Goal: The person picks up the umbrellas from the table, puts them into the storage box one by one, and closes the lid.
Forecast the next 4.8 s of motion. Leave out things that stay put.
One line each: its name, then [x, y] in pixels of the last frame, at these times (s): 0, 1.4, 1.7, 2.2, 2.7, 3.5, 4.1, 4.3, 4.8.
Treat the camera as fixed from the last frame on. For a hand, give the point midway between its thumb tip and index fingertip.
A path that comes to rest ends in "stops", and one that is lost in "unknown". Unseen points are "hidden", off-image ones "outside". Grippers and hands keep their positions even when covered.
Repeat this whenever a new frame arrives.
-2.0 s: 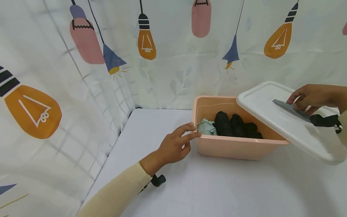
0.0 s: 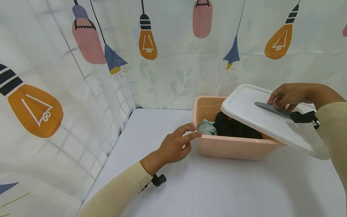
white box lid with gray handle: [274, 118] [264, 117] [261, 117] [257, 117] [254, 117] [248, 116] [243, 117] [241, 117] [238, 118]
left hand: [190, 139] [190, 138] [189, 139] [190, 139] [189, 138] [188, 139] [185, 139] [182, 136] [182, 134]
right hand: [269, 108] [256, 109] [254, 109] [251, 109] [247, 110] [241, 110] [235, 110] [234, 110] [230, 111]

